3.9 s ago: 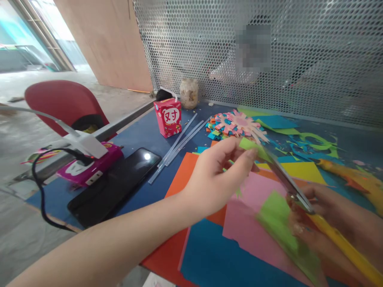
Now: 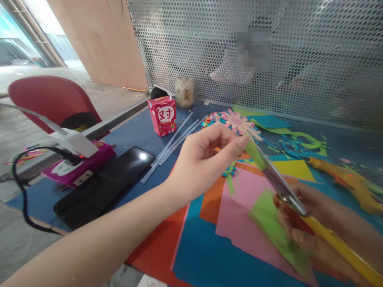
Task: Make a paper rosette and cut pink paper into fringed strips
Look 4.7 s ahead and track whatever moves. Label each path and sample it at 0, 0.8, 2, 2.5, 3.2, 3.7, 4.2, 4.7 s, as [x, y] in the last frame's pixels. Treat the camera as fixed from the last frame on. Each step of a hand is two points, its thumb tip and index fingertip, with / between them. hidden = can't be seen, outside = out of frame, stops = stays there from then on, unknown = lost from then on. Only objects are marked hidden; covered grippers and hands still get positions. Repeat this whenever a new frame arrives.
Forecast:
scissors with yellow and red handles: [304, 215] [302, 214] [300, 217] [300, 217] hidden hidden [267, 175] [273, 178]
small green paper strip: [254, 152] [253, 150] [250, 153] [249, 153] [245, 147] [227, 133] [235, 154] [241, 162]
left hand: [250, 137]/[239, 154] [247, 137]/[238, 140] [245, 136]/[238, 143] [245, 136]/[238, 144] [242, 131]/[233, 140] [224, 122]/[219, 130] [232, 143]/[228, 148] [239, 152]/[236, 156]
right hand: [280, 220]/[285, 208] [280, 218]/[292, 210] [282, 218]/[290, 213] [278, 233]/[277, 207] unknown

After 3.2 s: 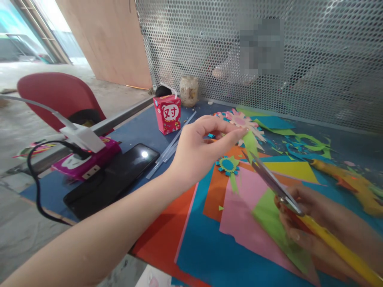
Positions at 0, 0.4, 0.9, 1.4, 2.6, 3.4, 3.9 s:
small green paper strip: [251, 145] [232, 132] [239, 153] [245, 161] [238, 151] [245, 159] [243, 156]
yellow hot glue gun: [351, 181] [351, 181] [351, 181] [351, 181] [347, 170] [346, 153] [337, 155]
left hand: [248, 130]/[239, 138] [229, 120]/[224, 129] [236, 142]/[232, 147] [244, 151]/[240, 155] [246, 148]/[235, 152] [249, 156]/[242, 160] [248, 153]/[241, 157]

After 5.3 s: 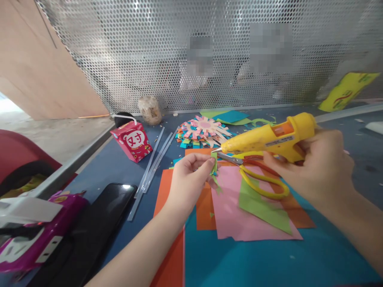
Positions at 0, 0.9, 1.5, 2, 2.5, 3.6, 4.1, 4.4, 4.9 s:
small green paper strip: [214, 162] [211, 160] [212, 160] [212, 159] [210, 157] [199, 155] [205, 156] [208, 154] [218, 162]
yellow hot glue gun: [276, 137] [275, 136] [269, 138] [283, 122] hidden [305, 149] stops
blue and green paper rosette: [214, 173] [214, 173] [214, 173] [214, 173] [214, 173] [207, 168] [213, 174] [219, 165] [226, 156]
left hand: [216, 158]/[213, 162] [214, 156]/[210, 162] [215, 157]/[210, 162] [217, 156]/[210, 161] [216, 155]/[207, 161] [204, 152]/[199, 155] [210, 157]/[203, 159] [215, 156]/[208, 159] [220, 161]/[217, 164]
right hand: [264, 154]/[281, 157] [268, 153]/[281, 153] [265, 152]/[280, 150] [277, 134]/[291, 128] unknown

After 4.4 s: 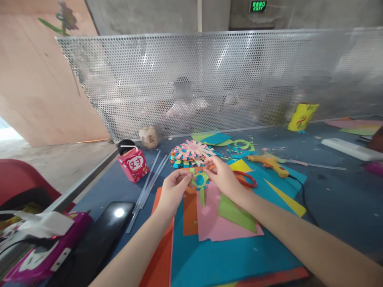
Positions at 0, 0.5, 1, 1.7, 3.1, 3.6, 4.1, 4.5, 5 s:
small green paper strip: [192, 172] [199, 178] [199, 179] [200, 179] [191, 176] [196, 172] [170, 164] [175, 163] [185, 169]
blue and green paper rosette: [200, 180] [203, 173] [200, 171] [201, 172] [206, 164] [207, 165] [198, 189] stops
left hand: [196, 173]/[193, 176] [200, 177]/[200, 180] [200, 177]/[199, 178] [201, 178]/[201, 178] [191, 173]/[191, 176] [195, 176]/[196, 171] [172, 165]/[172, 164] [176, 166]/[176, 165] [187, 171]/[186, 169]
right hand: [206, 169]/[204, 165] [210, 164]/[213, 162] [204, 168]/[206, 168] [202, 175]/[204, 177] [209, 165]/[211, 168] [210, 165]/[211, 171] unknown

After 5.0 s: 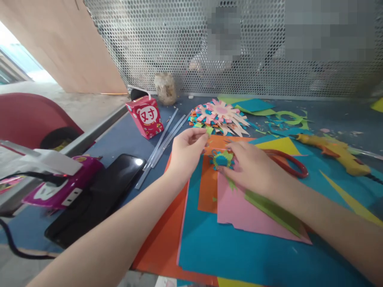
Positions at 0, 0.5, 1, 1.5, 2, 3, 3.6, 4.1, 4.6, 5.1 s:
small green paper strip: [209, 132] [217, 137] [217, 137] [221, 142] [217, 137] [250, 156] [236, 137] [226, 137] [231, 145] [234, 156]
blue and green paper rosette: [222, 160] [225, 160] [212, 179] [212, 179] [212, 179] [252, 141] [259, 129] [274, 125] [265, 129] [259, 131]
left hand: [211, 134]/[209, 133] [217, 139]/[216, 138] [219, 139]/[216, 140] [221, 144]/[220, 144] [218, 138]/[216, 138] [241, 158]/[251, 153] [229, 140]/[231, 137] [227, 139]/[224, 141] [233, 148]/[228, 148] [238, 156]/[236, 152]
right hand: [219, 164]/[225, 153] [224, 166]/[225, 143] [224, 173]/[221, 148] [220, 166]/[214, 153] [222, 164]/[216, 156] [256, 130]/[265, 132] [252, 135]/[252, 140] [261, 126]/[263, 131] [260, 128]/[266, 138] [258, 134]/[266, 146]

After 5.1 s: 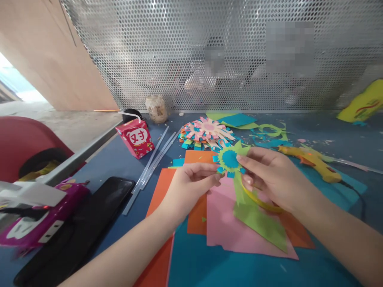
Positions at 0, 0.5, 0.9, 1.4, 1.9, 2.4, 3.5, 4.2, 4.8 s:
small green paper strip: [220, 175] [222, 181] [223, 182] [223, 181] [223, 183] [222, 183] [222, 185] [219, 183] [214, 181]
blue and green paper rosette: [230, 159] [229, 160] [229, 160] [229, 160] [229, 161] [229, 161] [227, 164] [226, 163] [223, 162]
left hand: [223, 175]/[221, 171] [225, 177]/[221, 176] [226, 179]/[221, 177] [225, 180]/[223, 177] [225, 179]/[221, 177] [221, 177]/[218, 164] [225, 179]/[222, 168] [220, 171]/[218, 165] [220, 170]/[212, 155]
right hand: [236, 155]/[245, 166] [233, 158]/[242, 166] [234, 158]/[241, 165] [234, 158]/[242, 167] [233, 158]/[242, 167] [233, 159]/[240, 166] [231, 161]/[236, 166] [231, 160]/[238, 169] [228, 167]/[232, 166]

